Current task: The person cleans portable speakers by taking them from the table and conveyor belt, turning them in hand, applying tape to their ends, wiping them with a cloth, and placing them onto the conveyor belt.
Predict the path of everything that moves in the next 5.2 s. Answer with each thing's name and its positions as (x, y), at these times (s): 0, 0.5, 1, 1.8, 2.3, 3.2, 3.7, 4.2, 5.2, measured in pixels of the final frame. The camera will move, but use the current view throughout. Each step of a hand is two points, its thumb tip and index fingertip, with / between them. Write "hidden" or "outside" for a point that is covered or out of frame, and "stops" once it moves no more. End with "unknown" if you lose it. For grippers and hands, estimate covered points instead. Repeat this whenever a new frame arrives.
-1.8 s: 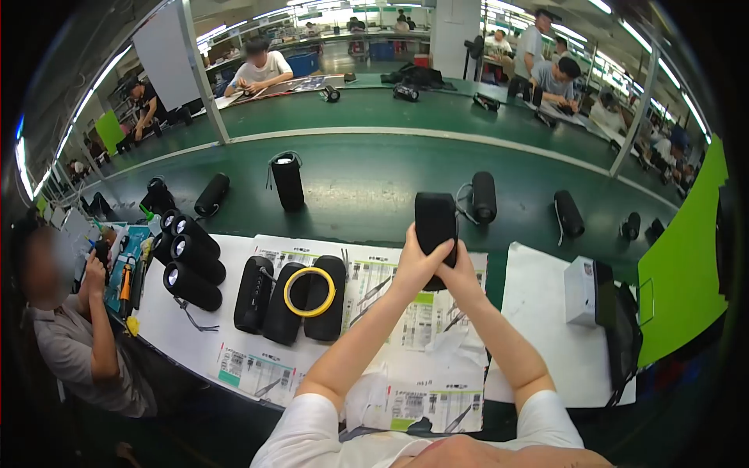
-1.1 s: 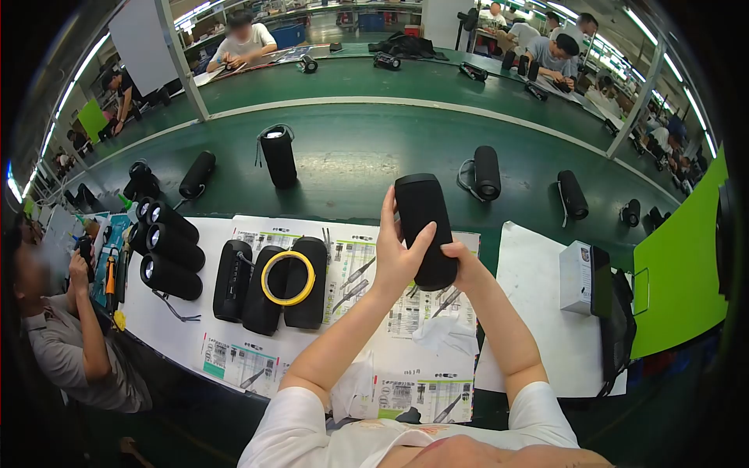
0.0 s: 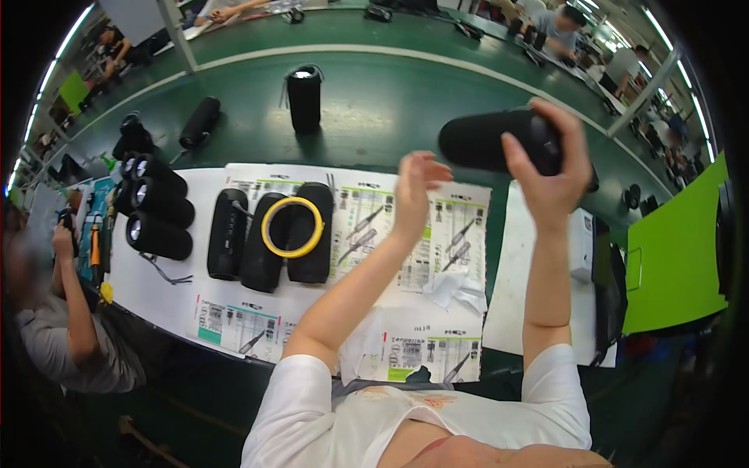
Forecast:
black cylindrical portable speaker: (500, 142) (472, 179) (455, 175) (445, 169) (415, 185) (415, 185) (427, 180) (452, 160) (497, 125)
black cylindrical portable speaker: (304, 101) (304, 101) (304, 101) (304, 101) (304, 101) (304, 101) (304, 101) (304, 101) (391, 115)
left hand: (413, 154)/(433, 157) (402, 167)/(415, 168) (411, 173)/(415, 161) (411, 170)/(433, 181) (391, 161)/(430, 166) (391, 166)/(434, 168) (406, 161)/(439, 169) (430, 178)/(420, 164) (428, 179)/(378, 147)
right hand: (512, 136)/(540, 106) (478, 148)/(484, 139) (495, 151)/(484, 155) (486, 176)/(507, 126) (430, 212)/(434, 157) (448, 176)/(445, 157) (426, 182)/(446, 160) (448, 145)/(457, 143) (423, 130)/(432, 95)

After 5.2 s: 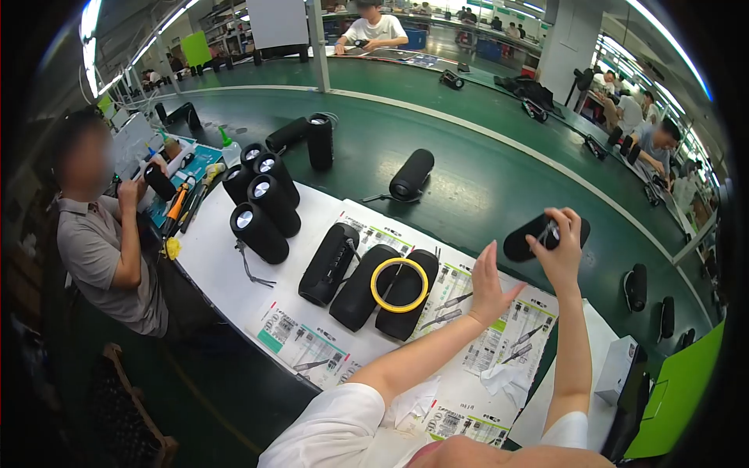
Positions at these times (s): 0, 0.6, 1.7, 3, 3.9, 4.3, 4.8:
black cylindrical portable speaker: (536, 236) (578, 289) (622, 319) (567, 293) (542, 305) (535, 301) (543, 279)
left hand: (521, 281)/(493, 241) (554, 316)/(542, 269) (564, 336)/(578, 298) (528, 310)/(532, 265) (519, 258)/(533, 285) (516, 254)/(534, 279) (519, 283)/(512, 270)
right hand: (534, 239)/(551, 213) (578, 305)/(602, 275) (603, 291)/(578, 278) (563, 288)/(524, 330) (569, 294)/(562, 291) (537, 298)/(544, 276) (554, 281)/(539, 276)

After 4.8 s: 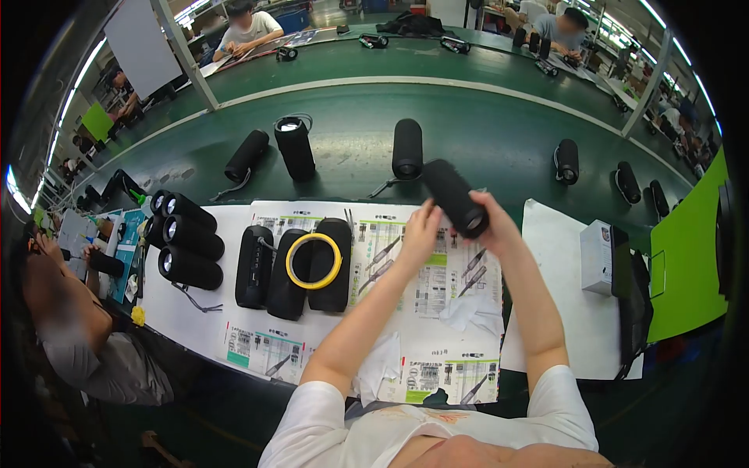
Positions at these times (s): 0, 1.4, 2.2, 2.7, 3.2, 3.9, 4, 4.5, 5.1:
black cylindrical portable speaker: (454, 198) (621, 193) stops
black cylindrical portable speaker: (407, 149) (451, 204) (501, 230) (460, 211) (477, 211) (483, 232) (469, 228) (439, 224) (480, 215)
left hand: (439, 211)/(430, 200) (416, 213)/(448, 213) (476, 229)/(469, 212) (459, 215)/(451, 214) (479, 240)/(449, 210) (446, 204)/(439, 182) (413, 192)/(425, 188) (398, 208)/(427, 202) (447, 222)/(482, 243)
right hand: (472, 195)/(457, 196) (468, 174)/(477, 156) (479, 256)/(505, 205) (469, 218)/(453, 197) (487, 218)/(446, 204) (488, 215)/(446, 223) (476, 205)/(437, 216) (464, 221)/(453, 207) (459, 215)/(478, 193)

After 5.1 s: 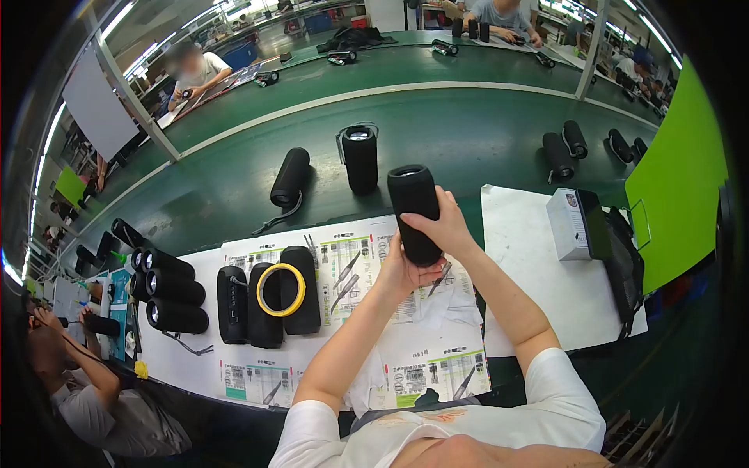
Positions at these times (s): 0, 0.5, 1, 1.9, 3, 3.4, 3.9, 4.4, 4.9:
black cylindrical portable speaker: (417, 215) (412, 213) (398, 233) (447, 208) (422, 243) (429, 253) (510, 152) (545, 139) (545, 139)
black cylindrical portable speaker: (290, 177) (290, 177) (290, 177) (290, 177) (290, 177) (290, 177) (290, 177) (383, 153) (351, 184)
black cylindrical portable speaker: (360, 159) (360, 159) (360, 159) (360, 159) (360, 159) (360, 159) (360, 159) (467, 131) (535, 154)
white wiping cloth: (451, 307) (451, 307) (451, 307) (430, 253) (406, 237) (398, 214) (397, 265) (394, 297) (394, 297)
left hand: (398, 227)/(437, 240) (390, 227)/(426, 237) (371, 215)/(372, 202) (428, 252)/(420, 244) (400, 225)/(393, 233) (430, 232)/(424, 231) (404, 272)/(386, 259) (392, 182)/(365, 161) (357, 199)/(331, 172)
right hand: (405, 219)/(422, 193) (405, 217)/(410, 192) (393, 233)/(405, 212) (446, 234)/(465, 196) (417, 257)/(434, 223) (427, 265)/(436, 234) (501, 156)/(520, 142) (453, 150)/(476, 121) (495, 184)/(523, 142)

